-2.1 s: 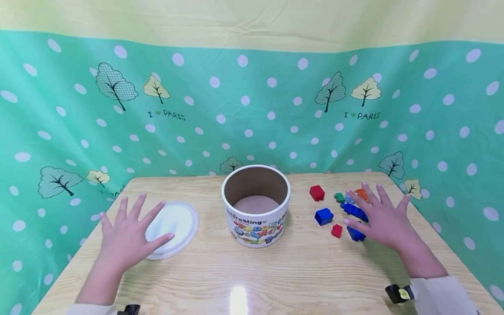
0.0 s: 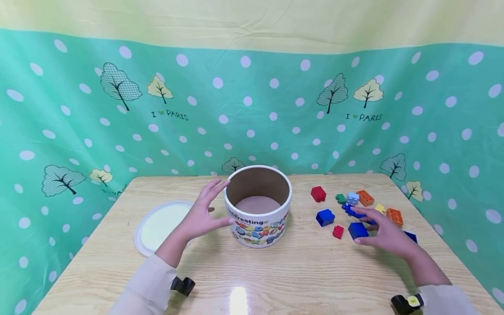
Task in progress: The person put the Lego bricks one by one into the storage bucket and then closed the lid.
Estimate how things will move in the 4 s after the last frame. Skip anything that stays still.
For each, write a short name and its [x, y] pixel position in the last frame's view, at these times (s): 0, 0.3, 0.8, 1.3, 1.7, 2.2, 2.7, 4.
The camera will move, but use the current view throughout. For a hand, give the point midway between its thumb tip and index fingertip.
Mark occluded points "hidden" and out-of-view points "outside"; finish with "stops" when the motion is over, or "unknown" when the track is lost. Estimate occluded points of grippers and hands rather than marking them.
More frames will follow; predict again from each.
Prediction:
blue square Lego brick: [358, 231] [358, 231] [357, 231] [357, 232] [355, 229] [350, 215] [340, 195] [296, 171]
right hand: [352, 224] [353, 228] [354, 233] [354, 233] [354, 229] [351, 214] [341, 194] [294, 169]

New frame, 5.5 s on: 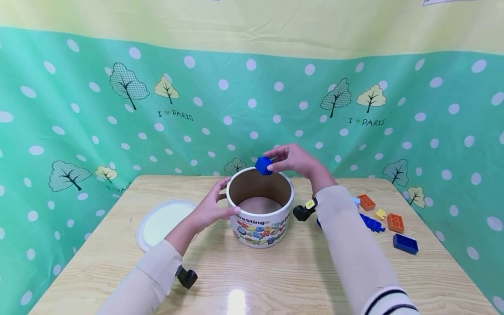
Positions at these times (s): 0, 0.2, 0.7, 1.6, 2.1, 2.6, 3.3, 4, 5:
blue square Lego brick: [264, 165] [252, 212] stops
blue square Lego brick: [319, 223] [319, 223] [319, 223] [319, 223] [319, 223] [319, 223] [319, 223] [327, 220] [320, 209]
right hand: [263, 163] [263, 162] [272, 163] [292, 173] [311, 179] [325, 195] [334, 210] [327, 216] [321, 209]

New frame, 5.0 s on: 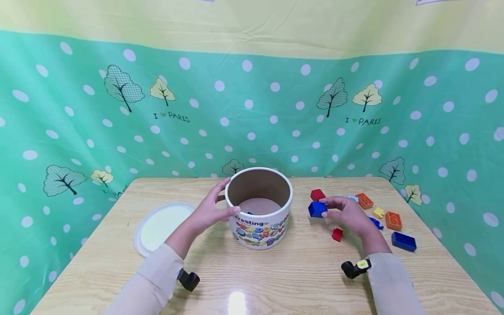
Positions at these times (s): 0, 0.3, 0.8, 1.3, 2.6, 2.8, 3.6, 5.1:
blue square Lego brick: [317, 209] [315, 201] [311, 187] [305, 174] [278, 165] [273, 164] [258, 169] [246, 212]
right hand: [320, 209] [317, 200] [314, 186] [307, 172] [280, 162] [275, 162] [258, 166] [291, 174]

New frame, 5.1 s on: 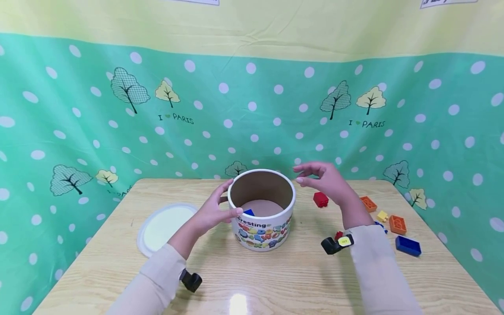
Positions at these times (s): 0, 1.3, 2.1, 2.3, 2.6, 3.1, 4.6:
right hand: [294, 175] [330, 194] [345, 213] [345, 218] [345, 223] [340, 233] [336, 232]

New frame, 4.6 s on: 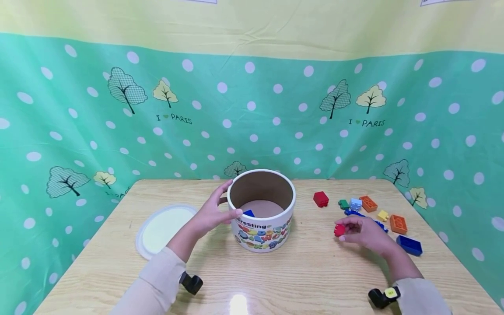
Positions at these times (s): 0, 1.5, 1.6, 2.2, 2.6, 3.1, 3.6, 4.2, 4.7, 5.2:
small red Lego brick: [339, 230] [322, 191] [319, 189] [305, 178] [294, 173] [279, 169] [268, 165] [260, 175] [261, 213] [261, 213]
right hand: [336, 233] [318, 194] [315, 191] [301, 179] [289, 175] [274, 171] [262, 167] [257, 169] [262, 168] [272, 172]

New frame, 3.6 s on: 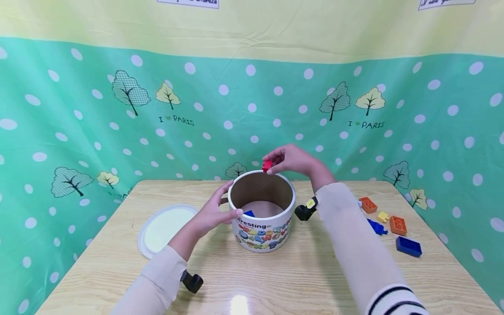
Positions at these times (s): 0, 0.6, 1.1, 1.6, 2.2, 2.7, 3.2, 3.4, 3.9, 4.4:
small red Lego brick: [268, 165] [260, 175] [261, 213] stops
right hand: [263, 168] [257, 170] [262, 169] [272, 172] [291, 180] [314, 185] [326, 187] [324, 191] [324, 194] [319, 198]

